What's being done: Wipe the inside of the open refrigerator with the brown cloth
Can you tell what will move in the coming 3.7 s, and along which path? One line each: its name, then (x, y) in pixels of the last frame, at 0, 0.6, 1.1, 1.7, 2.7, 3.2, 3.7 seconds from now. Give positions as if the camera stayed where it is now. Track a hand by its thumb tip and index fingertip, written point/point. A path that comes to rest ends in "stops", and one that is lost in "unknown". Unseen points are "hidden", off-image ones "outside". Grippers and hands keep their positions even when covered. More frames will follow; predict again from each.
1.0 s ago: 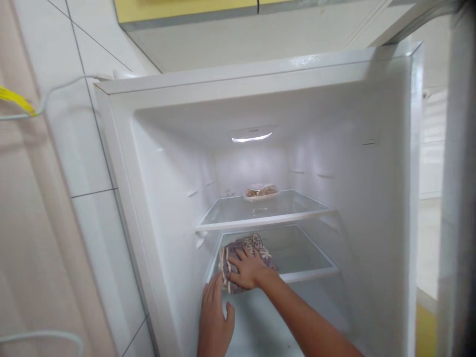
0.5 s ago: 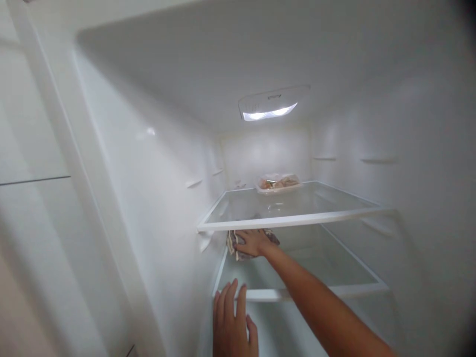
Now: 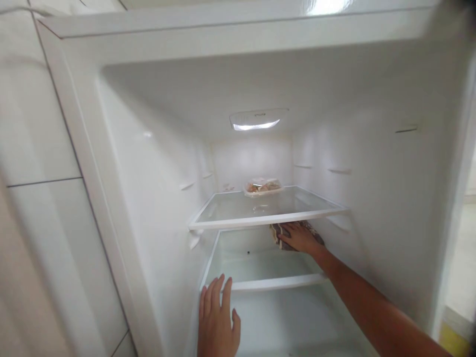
brown patterned cloth: (296, 235) (236, 255) (306, 247) (306, 268) (229, 246) (297, 231) (228, 257)
left hand: (227, 309)/(233, 280) (224, 315)/(227, 279) (222, 313)/(232, 281) (225, 310)/(232, 281) (228, 308)/(230, 282) (229, 309)/(230, 281) (222, 304)/(209, 279)
right hand: (280, 235)/(283, 226) (223, 279)/(219, 259) (286, 254)/(287, 240) (304, 305)/(291, 266) (216, 265)/(214, 251) (286, 239)/(286, 228) (218, 284)/(216, 261)

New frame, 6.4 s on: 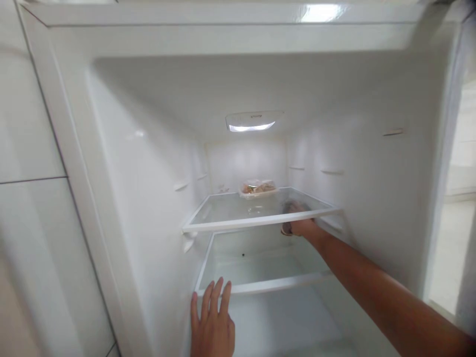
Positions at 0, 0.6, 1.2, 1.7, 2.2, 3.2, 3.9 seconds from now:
brown patterned cloth: hidden hidden (336, 243) (299, 214) (316, 228) (388, 289) (308, 223)
left hand: (232, 312)/(231, 284) (221, 314)/(229, 284) (222, 313)/(229, 284) (225, 310)/(231, 283) (226, 309)/(230, 283) (220, 313)/(228, 282) (228, 311)/(230, 284)

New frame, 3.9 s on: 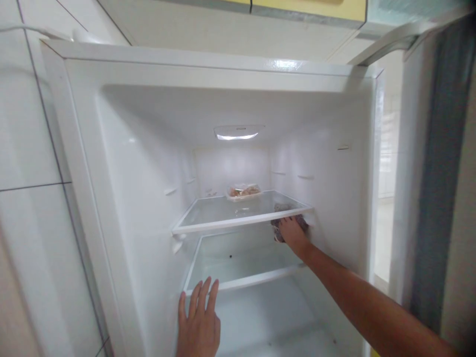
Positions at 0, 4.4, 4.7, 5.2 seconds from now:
brown patterned cloth: (289, 223) (220, 216) (214, 226) (196, 256)
right hand: (283, 229)/(278, 225) (210, 212)/(211, 213) unknown

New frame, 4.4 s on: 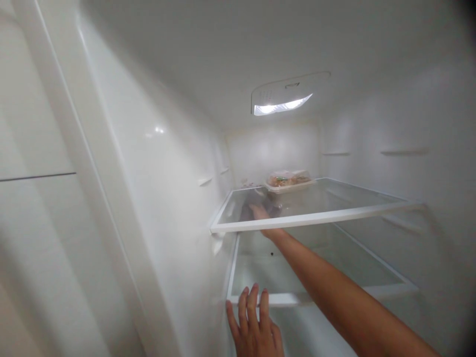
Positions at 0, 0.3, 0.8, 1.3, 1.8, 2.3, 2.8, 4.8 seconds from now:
brown patterned cloth: (258, 206) (253, 219) (238, 256) (232, 245) (228, 236) (231, 235) (233, 233) (231, 229)

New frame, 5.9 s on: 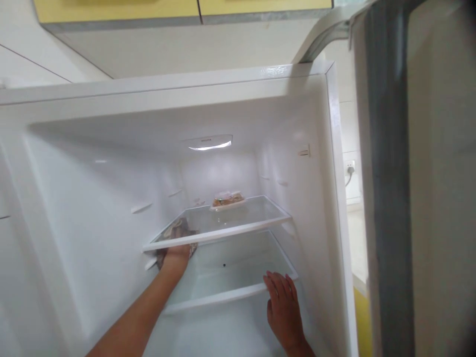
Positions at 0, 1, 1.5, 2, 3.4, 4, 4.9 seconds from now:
brown patterned cloth: hidden (172, 266) (171, 275) (169, 290) (184, 235) (177, 244) (253, 222)
right hand: (276, 298)/(263, 279) (274, 301)/(263, 279) (279, 304)/(263, 282) (281, 242)/(270, 221) (274, 240)/(266, 221) stops

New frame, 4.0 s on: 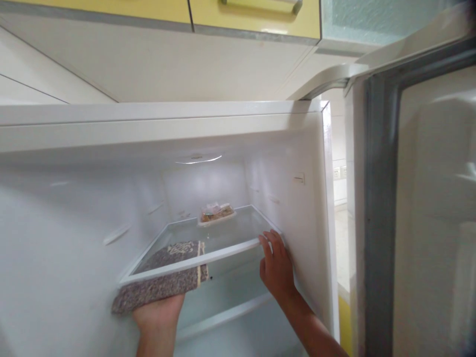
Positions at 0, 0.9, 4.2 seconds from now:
brown patterned cloth: (164, 275) (244, 238) (245, 244)
left hand: (141, 270)/(174, 244) (232, 227)/(242, 220) (233, 237)/(239, 226)

